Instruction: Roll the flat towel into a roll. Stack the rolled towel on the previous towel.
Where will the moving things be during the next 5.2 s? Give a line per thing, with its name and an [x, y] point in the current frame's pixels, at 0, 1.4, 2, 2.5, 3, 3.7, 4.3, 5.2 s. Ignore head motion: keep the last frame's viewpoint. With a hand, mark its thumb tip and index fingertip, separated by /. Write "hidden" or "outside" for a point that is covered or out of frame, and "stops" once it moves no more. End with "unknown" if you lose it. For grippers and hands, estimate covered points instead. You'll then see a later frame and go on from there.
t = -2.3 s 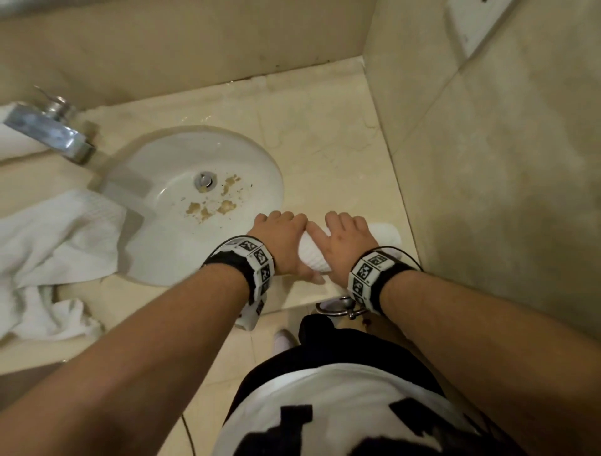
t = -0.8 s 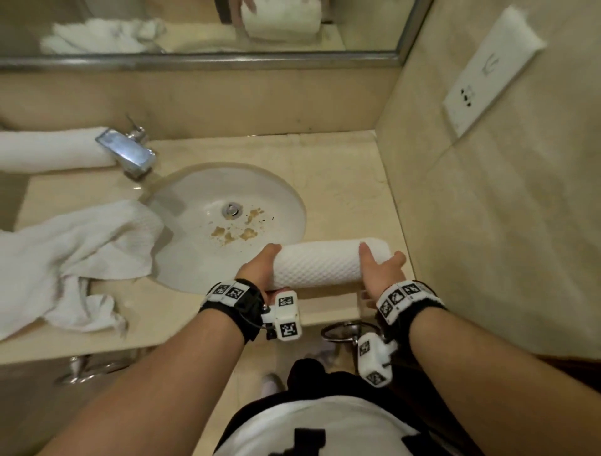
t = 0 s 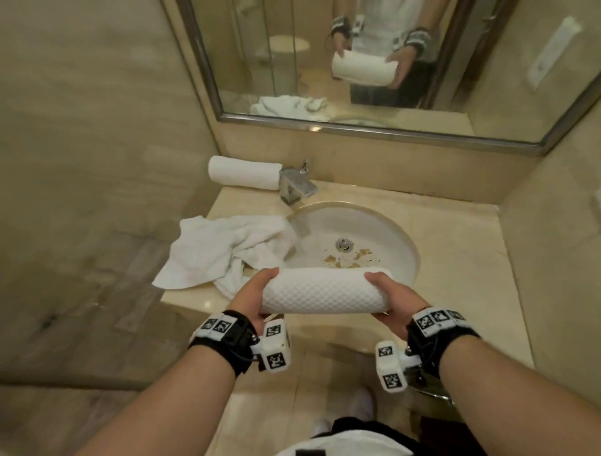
rolled white towel: [325, 291] [245, 194] stops
loose white textured towel: [225, 249] [225, 249] [225, 249] [225, 249] [225, 249] [234, 254] [256, 267] [557, 123]
left hand: [280, 271]/[282, 282] [214, 167]/[208, 179] [212, 168]/[204, 186] [225, 177]/[223, 192] [229, 177]/[222, 194] [223, 210]/[215, 220] [250, 233]/[236, 242] outside/[600, 50]
right hand: [364, 277]/[365, 283] [266, 183]/[269, 185] [263, 186]/[269, 189] [256, 183]/[276, 192] [259, 193]/[268, 193] [254, 225]/[264, 223] [274, 253]/[289, 247] [580, 156]/[585, 163]

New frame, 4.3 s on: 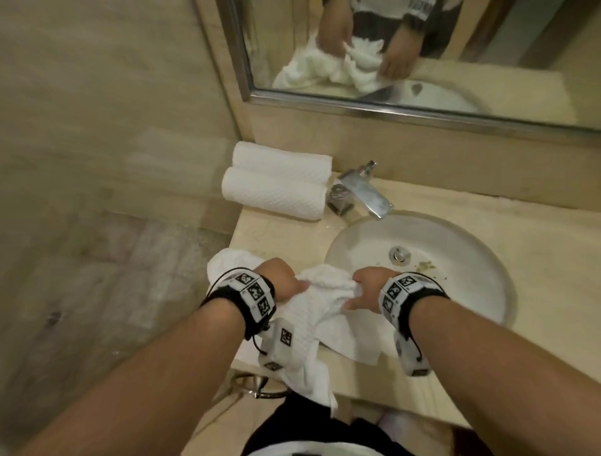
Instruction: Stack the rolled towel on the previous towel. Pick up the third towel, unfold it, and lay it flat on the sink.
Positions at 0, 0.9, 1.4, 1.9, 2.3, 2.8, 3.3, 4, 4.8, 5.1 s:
loose white textured towel: [315, 315] outside [574, 330] [569, 342] [544, 363] [531, 374] [539, 385] [538, 354] [505, 345] [503, 347]
left hand: [309, 279]/[286, 284] outside [591, 388]/[538, 374] outside [563, 368]/[550, 376] [543, 340]/[524, 350] [540, 295]/[525, 301] [530, 252]/[522, 244] [477, 290]/[459, 295] [476, 303]/[466, 306]
right hand: [342, 304]/[356, 288] outside outside [600, 366]/[596, 351] outside [589, 373]/[581, 352] outside outside [566, 324]/[569, 298] [561, 324]/[568, 298]

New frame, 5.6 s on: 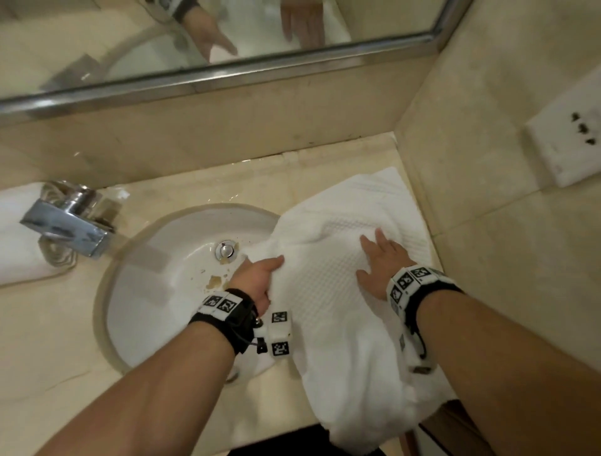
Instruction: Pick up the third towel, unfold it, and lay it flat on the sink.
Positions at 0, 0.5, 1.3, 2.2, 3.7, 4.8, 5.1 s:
loose white textured towel: [347, 301] [337, 300] [328, 293] [365, 300] [366, 323] [395, 399] [429, 454]
left hand: [286, 261]/[286, 256] [278, 225]/[288, 226] [205, 242]/[198, 237] [307, 366]/[308, 373] [307, 397]/[293, 395] outside/[191, 430] outside
right hand: [357, 271]/[365, 235] [356, 268]/[368, 234] [360, 260]/[366, 221] [353, 327]/[369, 370] [415, 387]/[418, 370] [488, 403]/[487, 407] outside/[475, 438]

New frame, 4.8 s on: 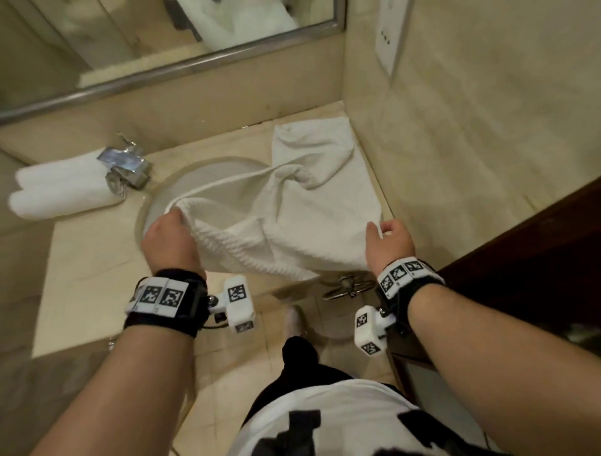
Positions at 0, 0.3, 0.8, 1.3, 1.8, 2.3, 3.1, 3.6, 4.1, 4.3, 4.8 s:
loose white textured towel: [300, 207] [322, 237] [324, 217] [316, 209] [314, 221] [304, 217] [311, 215] [310, 216] [312, 218] [311, 217] [308, 211]
left hand: [189, 229]/[180, 212] [268, 227]/[275, 225] [293, 280]/[296, 284] [287, 225]/[290, 231] [285, 221]/[281, 233] [263, 181]/[268, 203] [256, 172]/[257, 176] [269, 183]/[263, 188] [270, 191]/[262, 184] [267, 182]/[263, 193] [260, 178]/[257, 184]
right hand: [373, 222]/[377, 230] [389, 274]/[386, 272] [352, 270]/[360, 274] [344, 222]/[366, 216] [345, 226]/[362, 232] [326, 175]/[334, 185] [321, 158]/[330, 165] [332, 167]/[336, 173] [335, 154]/[337, 162] [333, 156]/[339, 161] [331, 149]/[334, 157]

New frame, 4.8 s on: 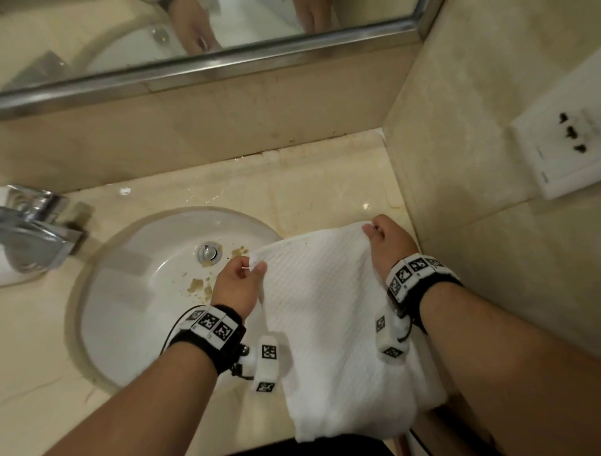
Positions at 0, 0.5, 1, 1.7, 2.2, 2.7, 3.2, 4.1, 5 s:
loose white textured towel: [333, 329] [337, 327] [338, 334] [339, 331] [341, 329] [339, 328] [341, 281] [341, 290] [348, 290]
left hand: [261, 259]/[257, 271] [279, 279]/[273, 289] [276, 285]/[268, 295] [285, 278]/[276, 297] [289, 282]/[272, 296] [288, 279]/[271, 292] [262, 172]/[246, 168] [295, 307]/[285, 324] [308, 287]/[292, 293]
right hand: [369, 223]/[373, 236] [363, 212]/[370, 221] [387, 310]/[404, 316] [397, 293]/[410, 297] [396, 256]/[400, 265] [383, 260]/[396, 263] [375, 160]/[393, 150] [380, 296]/[394, 303] [403, 266]/[415, 266]

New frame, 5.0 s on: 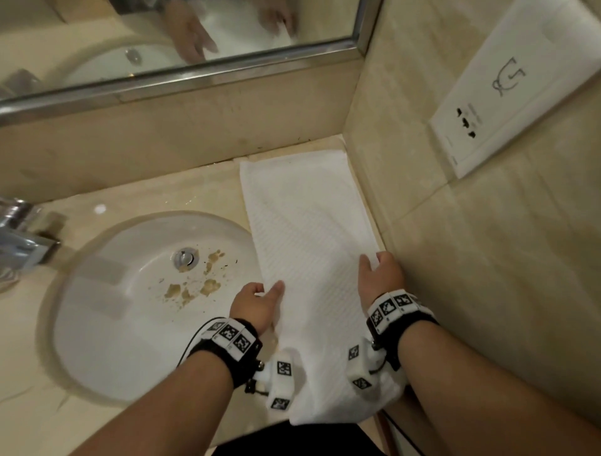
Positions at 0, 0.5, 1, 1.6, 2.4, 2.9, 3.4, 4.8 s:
loose white textured towel: [317, 280] [298, 283] [296, 283] [300, 282] [302, 285] [307, 283] [301, 282] [296, 275]
left hand: [280, 280]/[266, 288] [242, 277]/[236, 290] [270, 301]/[263, 307] [252, 288]/[246, 299] [263, 318]/[258, 328] [267, 325]/[256, 336] [262, 292]/[260, 300] [269, 321]/[253, 334]
right hand: [365, 254]/[377, 255] [347, 249]/[352, 254] [344, 247]/[361, 257] [355, 259]/[365, 255] [356, 307]/[357, 303] [393, 322]/[392, 322] [348, 259]/[366, 248] [360, 303]/[373, 307]

